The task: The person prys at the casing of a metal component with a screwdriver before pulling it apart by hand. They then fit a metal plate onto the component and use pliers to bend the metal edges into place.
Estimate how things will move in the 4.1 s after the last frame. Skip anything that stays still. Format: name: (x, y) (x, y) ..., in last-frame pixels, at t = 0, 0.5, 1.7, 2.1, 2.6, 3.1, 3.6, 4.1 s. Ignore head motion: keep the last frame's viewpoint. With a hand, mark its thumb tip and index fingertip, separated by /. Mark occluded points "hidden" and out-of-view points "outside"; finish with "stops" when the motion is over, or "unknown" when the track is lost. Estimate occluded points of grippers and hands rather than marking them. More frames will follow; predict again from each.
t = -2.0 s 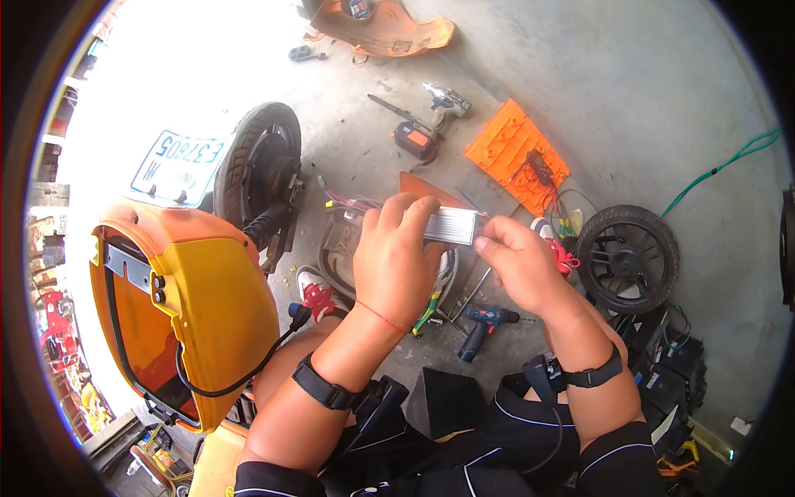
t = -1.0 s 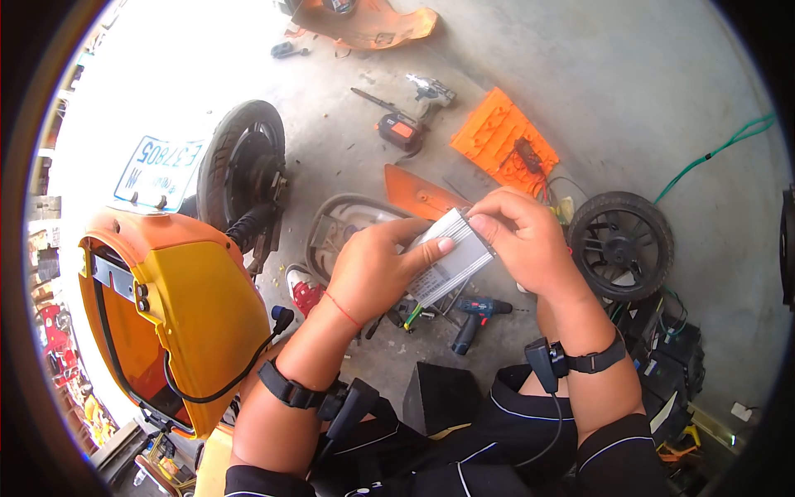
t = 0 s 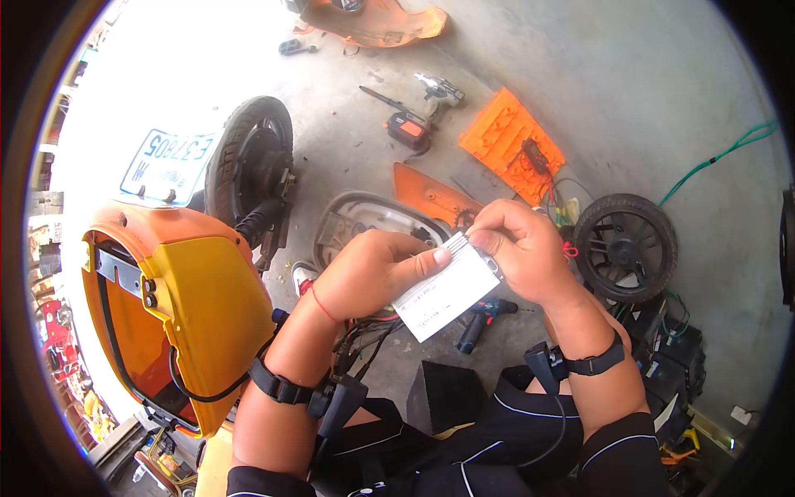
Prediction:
silver ribbed metal controller box: (445, 288) (445, 283) (454, 263) (458, 261) (378, 189) (279, 168) (296, 175) (358, 190)
left hand: (448, 260)/(431, 264) (449, 258)/(433, 257) (451, 252)/(430, 235) (460, 253)/(433, 237) (380, 188)/(342, 201) (293, 179)/(266, 188) (311, 186)/(280, 197) (360, 219)/(326, 195)
right hand: (471, 234)/(472, 233) (480, 240)/(474, 233) (497, 230)/(486, 220) (487, 229)/(486, 223) (474, 216)/(476, 218) (402, 257)/(405, 254) (402, 255)/(403, 252) (426, 276)/(441, 276)

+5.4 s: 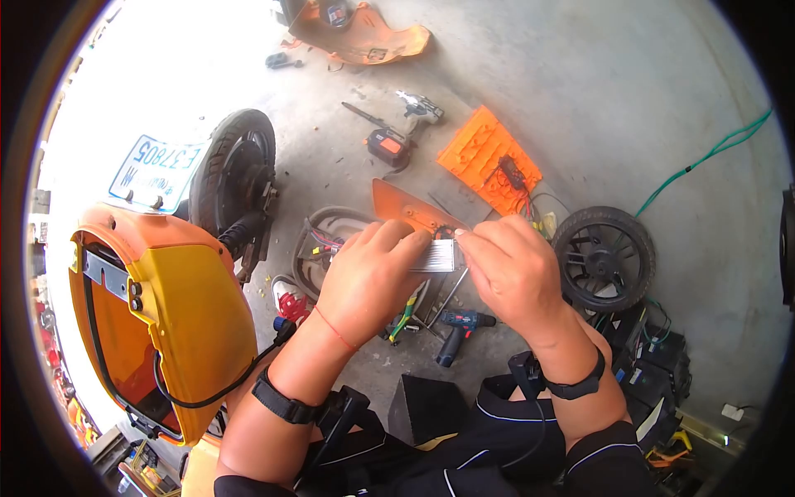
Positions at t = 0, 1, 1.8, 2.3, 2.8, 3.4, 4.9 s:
silver ribbed metal controller box: (429, 256) (429, 256) (429, 258) (429, 260) (432, 257) (435, 259) (457, 274)
left hand: (415, 277)/(425, 240) (421, 280)/(424, 242) (424, 280)/(426, 242) (423, 281)/(426, 246) (424, 279)/(425, 243) (429, 280)/(430, 244) (443, 281)/(444, 246)

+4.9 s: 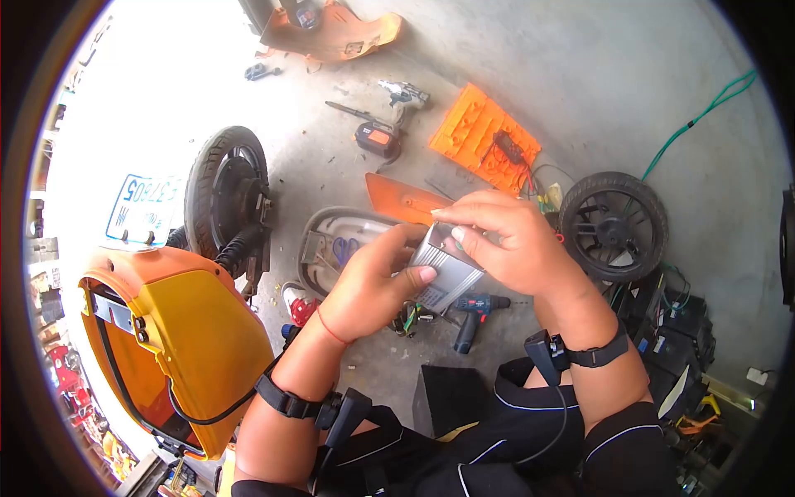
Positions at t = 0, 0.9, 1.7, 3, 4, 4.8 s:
right hand: (461, 235)/(441, 217) (447, 233)/(449, 222) (450, 233)/(457, 228) (448, 229)/(442, 225) (447, 227)/(440, 215) (449, 219)/(449, 215)

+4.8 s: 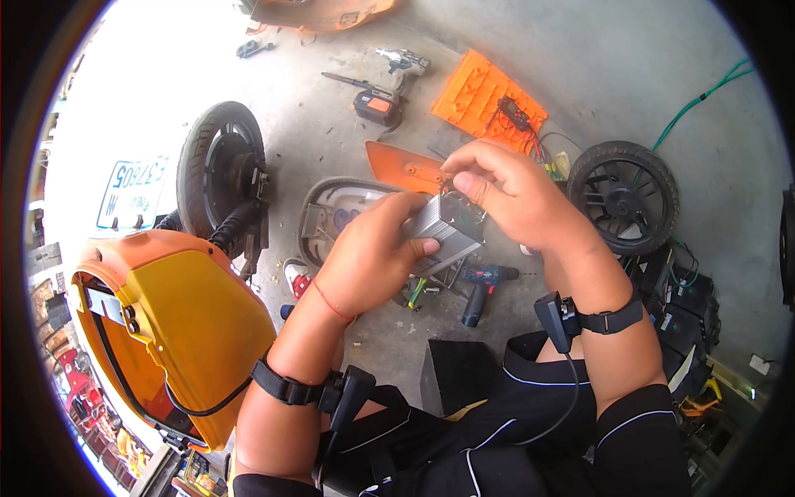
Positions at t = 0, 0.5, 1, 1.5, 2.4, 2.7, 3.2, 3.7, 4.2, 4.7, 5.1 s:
silver ribbed metal controller box: (445, 232) (435, 223) (288, 158) (287, 192) (469, 403) (491, 449) (486, 435) (468, 416) (465, 404) (466, 398) (462, 397)
pliers with green and yellow handles: (414, 292) (414, 292) (414, 292) (406, 255) (574, 474) outside outside outside outside outside outside
left hand: (429, 247)/(422, 203) (431, 244)/(419, 204) (237, 160)/(262, 134) (278, 193)/(282, 162) (490, 430)/(447, 362) (507, 468)/(477, 423) (492, 453)/(465, 412) (467, 421)/(443, 404) (466, 421)/(440, 376) (464, 420)/(439, 369) (458, 402)/(438, 380)
right hand: (458, 179)/(457, 175) (447, 194)/(455, 187) (492, 175)/(492, 173) (391, 270)/(440, 267) (550, 405)/(545, 360) (573, 437)/(570, 418) (563, 437)/(558, 422) (549, 425)/(543, 396) (545, 416)/(532, 384) (548, 415)/(532, 384) (545, 410)/(535, 376)

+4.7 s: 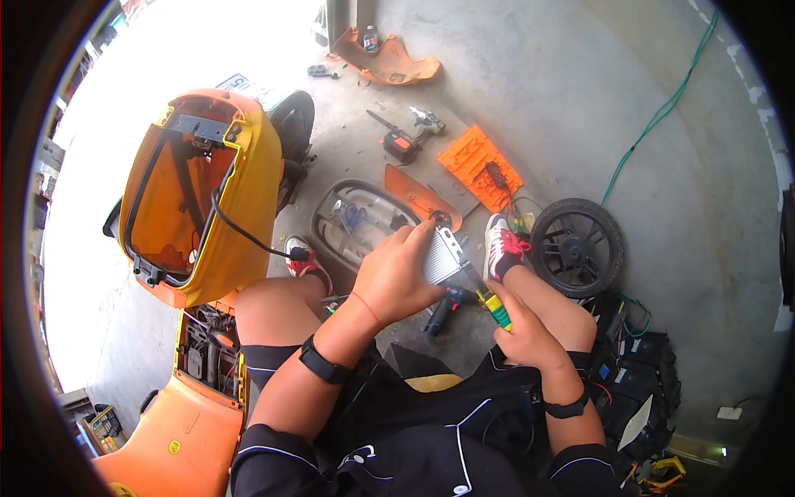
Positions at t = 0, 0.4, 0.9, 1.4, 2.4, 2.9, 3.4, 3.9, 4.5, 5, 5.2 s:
pliers with green and yellow handles: (492, 303) (489, 300) (488, 303) (485, 298) (480, 299) (477, 298) (478, 297) (469, 295) (463, 295) (473, 287) (500, 288)
left hand: (437, 286)/(429, 225) (434, 272)/(430, 218) (436, 282)/(433, 220) (432, 268)/(432, 213) (433, 273)/(428, 217) (434, 277)/(425, 223) (433, 272)/(426, 219) (429, 270)/(424, 215) (432, 276)/(420, 219) (437, 267)/(427, 212) (453, 264)/(420, 210)
right hand: (503, 327)/(488, 282) (500, 328)/(491, 286) (501, 325)/(489, 281) (499, 326)/(492, 286) (497, 322)/(491, 287) (497, 318)/(487, 285) (497, 322)/(487, 284) (493, 323)/(482, 295) (495, 322)/(484, 283) (502, 315)/(495, 271) (513, 325)/(512, 273)

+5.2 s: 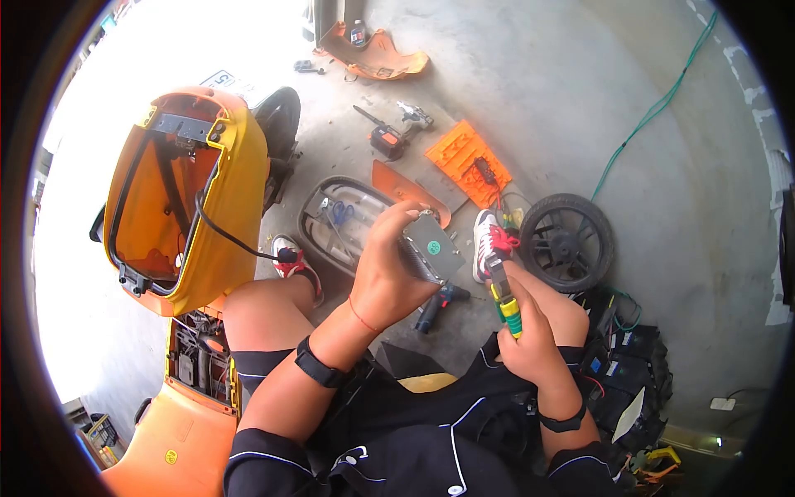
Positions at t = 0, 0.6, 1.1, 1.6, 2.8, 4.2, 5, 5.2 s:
pliers with green and yellow handles: (504, 298) (491, 306) (492, 300) (487, 293) (481, 288) (479, 287) (478, 287) hidden
left hand: (447, 265)/(414, 212) (439, 276)/(423, 218) (432, 268)/(421, 209) (424, 268)/(416, 208) (413, 274)/(404, 209) (423, 287)/(416, 222) (409, 268)/(401, 194) (406, 269)/(401, 194)
right hand: (508, 325)/(508, 273) (512, 318)/(512, 277) (504, 319)/(500, 275) (499, 317)/(488, 281) (493, 309)/(481, 273) (490, 312)/(477, 277) (490, 317)/(478, 279) unknown

